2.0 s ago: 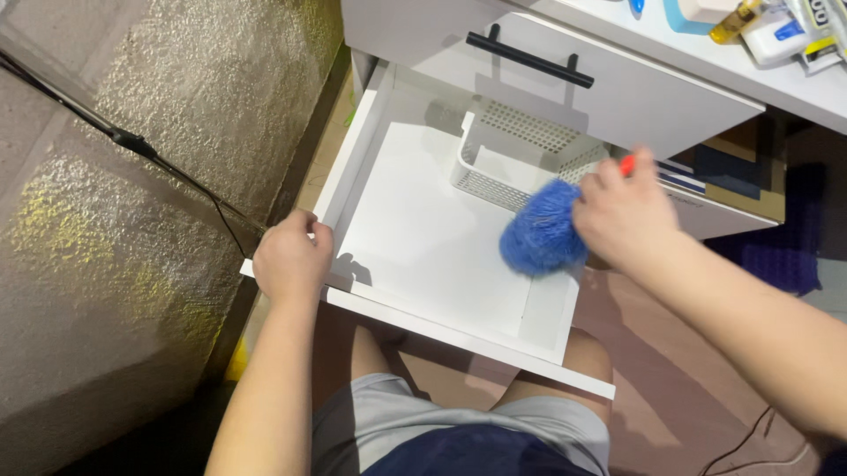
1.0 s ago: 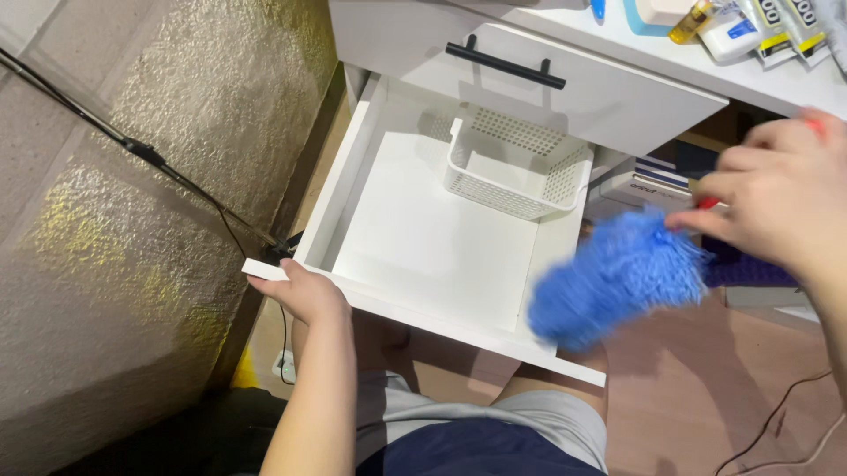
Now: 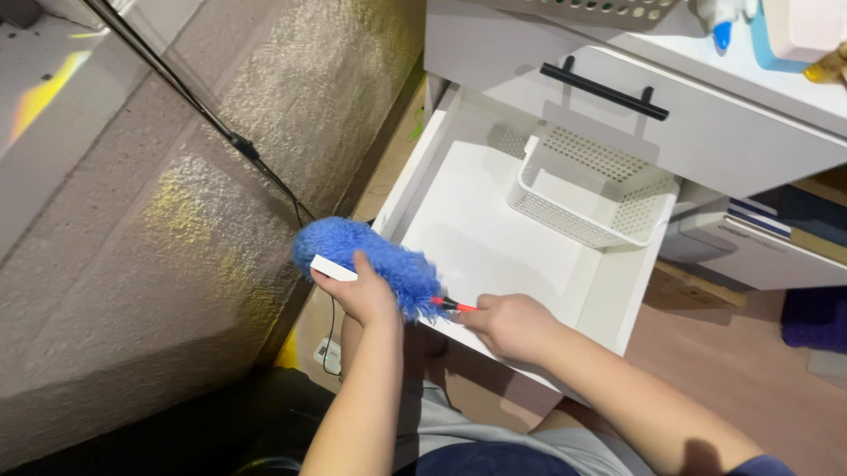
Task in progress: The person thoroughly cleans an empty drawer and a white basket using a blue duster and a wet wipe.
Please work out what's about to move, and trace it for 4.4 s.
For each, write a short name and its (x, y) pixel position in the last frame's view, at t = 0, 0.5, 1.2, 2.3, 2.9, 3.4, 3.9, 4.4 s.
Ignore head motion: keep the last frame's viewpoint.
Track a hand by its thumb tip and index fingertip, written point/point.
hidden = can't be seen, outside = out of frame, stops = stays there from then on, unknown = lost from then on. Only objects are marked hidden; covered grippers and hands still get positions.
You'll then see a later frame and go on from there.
blue duster with red handle: (386, 274) (437, 267) (649, 377) (570, 345) (584, 295) (510, 215) (459, 164) (460, 298)
left hand: (361, 257)/(314, 268) (368, 267)/(318, 271) (354, 274)/(309, 274) (363, 273)/(315, 273) (364, 275)/(314, 274) (367, 275)/(316, 275) (360, 274)/(317, 276) (359, 278)/(313, 272)
right hand: (473, 328)/(461, 324) (551, 241)/(549, 230) (731, 284)/(710, 285) (559, 310)/(574, 325) (604, 293)/(601, 299) (522, 274)/(520, 259) (474, 196)/(474, 205) (514, 308)/(499, 311)

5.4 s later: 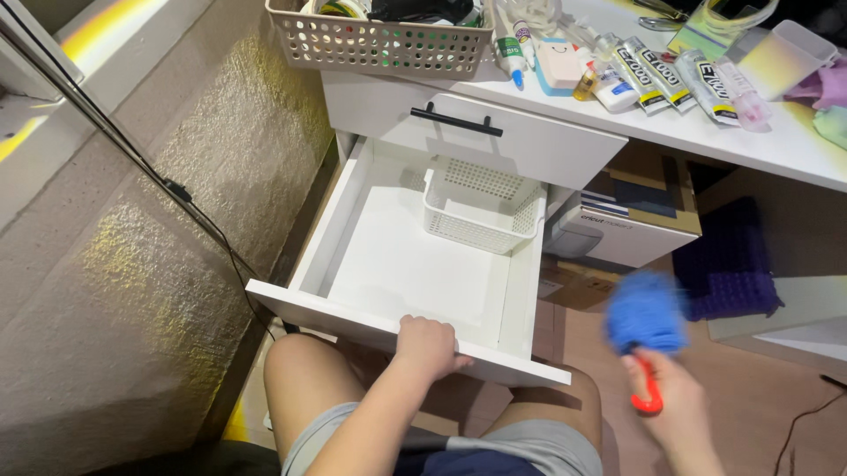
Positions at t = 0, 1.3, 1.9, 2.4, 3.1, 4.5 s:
blue duster with red handle: (644, 328) (545, 313) (540, 330) (545, 215) (499, 229) (453, 231)
small white perforated basket: (482, 206) (477, 227) (453, 293) stops
left hand: (474, 366)/(440, 354) (475, 272)/(477, 270) (478, 322)/(447, 333) (451, 342)/(454, 338) (444, 346)/(449, 341) unknown
right hand: (632, 362)/(632, 357) (530, 330)/(534, 338) (527, 349)/(533, 350) (580, 237)/(575, 236) (614, 232)/(573, 223) (556, 80)/(593, 49)

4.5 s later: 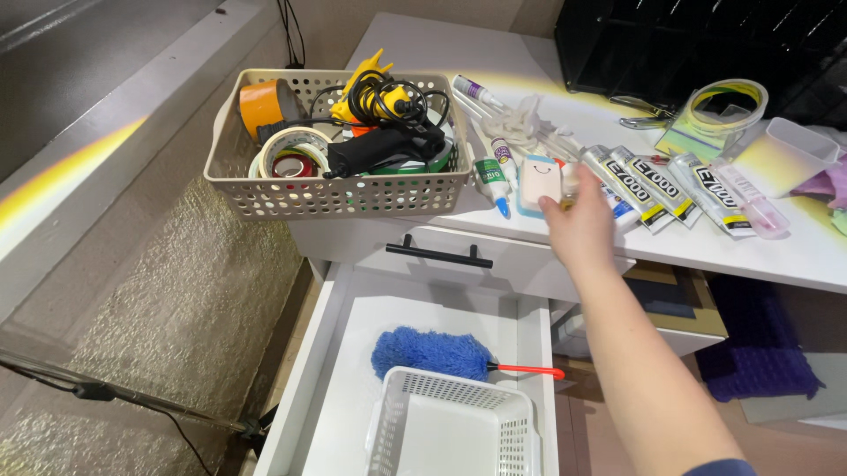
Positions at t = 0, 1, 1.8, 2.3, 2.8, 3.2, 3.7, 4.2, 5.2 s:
white glue bottle with orange cap: (618, 212) (568, 210) (481, 418) (486, 429) (492, 415) stops
silver E7000 glue tube: (629, 188) (629, 188) (629, 188) (629, 188) (629, 188) (610, 173) (614, 229) (544, 406) (496, 453)
small amber bottle: (569, 189) (522, 188) stops
right hand: (540, 202)/(575, 167) (564, 224)/(583, 210) (479, 402)/(493, 403) (502, 436)/(494, 419) (492, 396)/(501, 372) (596, 212)/(624, 181) (605, 238)/(649, 186) (541, 384)/(552, 369) (501, 443)/(538, 387)

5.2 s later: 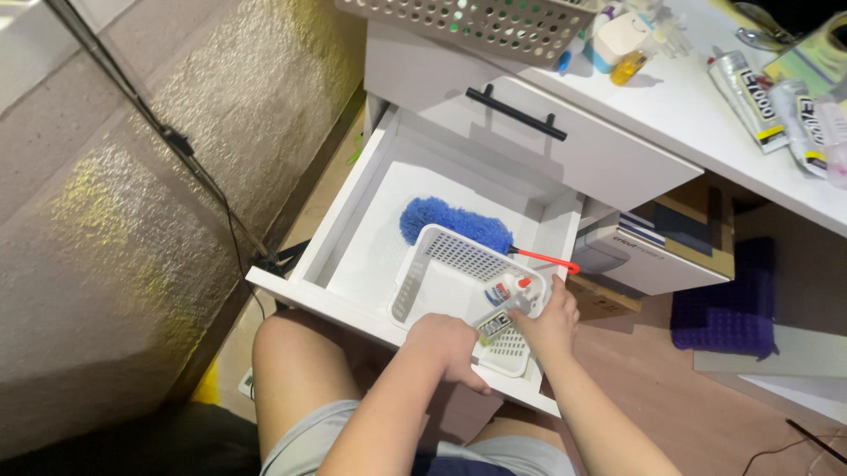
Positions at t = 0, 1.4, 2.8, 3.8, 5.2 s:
silver E7000 glue tube: (507, 317) (501, 318) (512, 353) (521, 336) (523, 327)
silver E7000 glue tube: (752, 100) (746, 92) (556, 329) (544, 308) (514, 311)
left hand: (491, 394)/(458, 361) (485, 396)/(457, 353) (517, 324)/(511, 312) (514, 353)/(512, 334) (496, 329)/(500, 310)
right hand: (511, 313)/(557, 276) (718, 123)/(770, 104) (577, 318)/(598, 316) (566, 318)/(587, 296) (549, 302)/(548, 289)

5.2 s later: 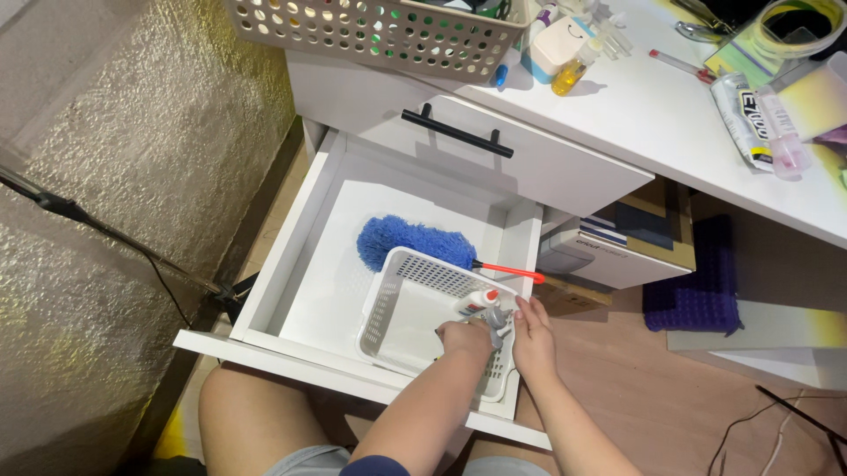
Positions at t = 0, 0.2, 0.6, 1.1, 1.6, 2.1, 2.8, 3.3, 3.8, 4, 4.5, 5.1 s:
silver E7000 glue tube: (496, 340) (491, 344) (471, 359) (471, 359) (471, 359) (471, 359) (471, 359) (471, 359) (471, 359) (471, 359) hidden hidden
silver E7000 glue tube: (487, 321) (481, 326) (466, 341) stops
silver E7000 glue tube: (745, 122) (745, 122) (745, 122) (748, 115) (728, 144) (668, 228) (473, 329) stops
left hand: (468, 346)/(472, 324) (465, 353)/(460, 347) (473, 383)/(437, 363) (431, 366)/(401, 367) (425, 363)/(401, 365) (426, 362)/(403, 363) (424, 368)/(405, 362) (424, 371)/(404, 364) (426, 368)/(405, 362) (428, 365)/(406, 362) (475, 211)/(476, 177) outside
right hand: (520, 313)/(518, 298) (510, 317)/(510, 314) (535, 302)/(530, 294) (737, 169)/(759, 144) (720, 125)/(738, 161) (669, 219)/(692, 191) (485, 347)/(502, 320) (485, 366)/(503, 345) (480, 348)/(490, 327) (457, 385)/(465, 366) (436, 396)/(454, 373) (442, 398)/(455, 377)

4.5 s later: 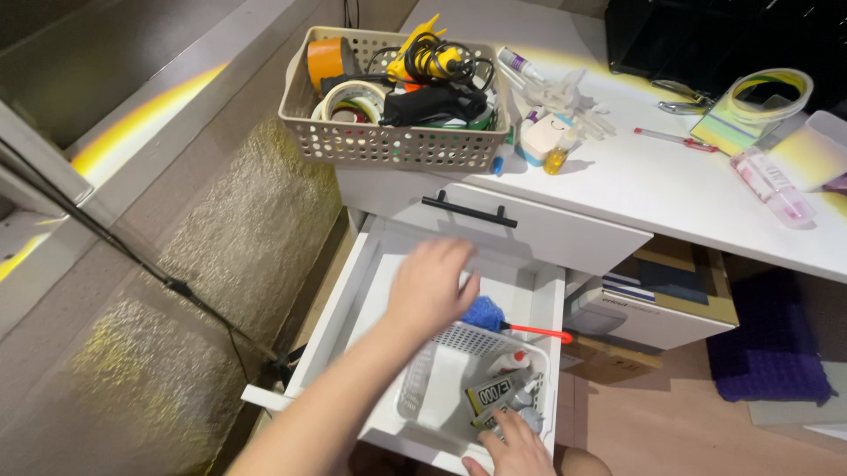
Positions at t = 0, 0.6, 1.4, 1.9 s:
yellow glue gun with black cord: (427, 57) (434, 42) (455, 372) (387, 341)
left hand: (474, 278)/(474, 250) (444, 66)/(450, 41) (457, 415)/(451, 395) (393, 362)/(401, 339)

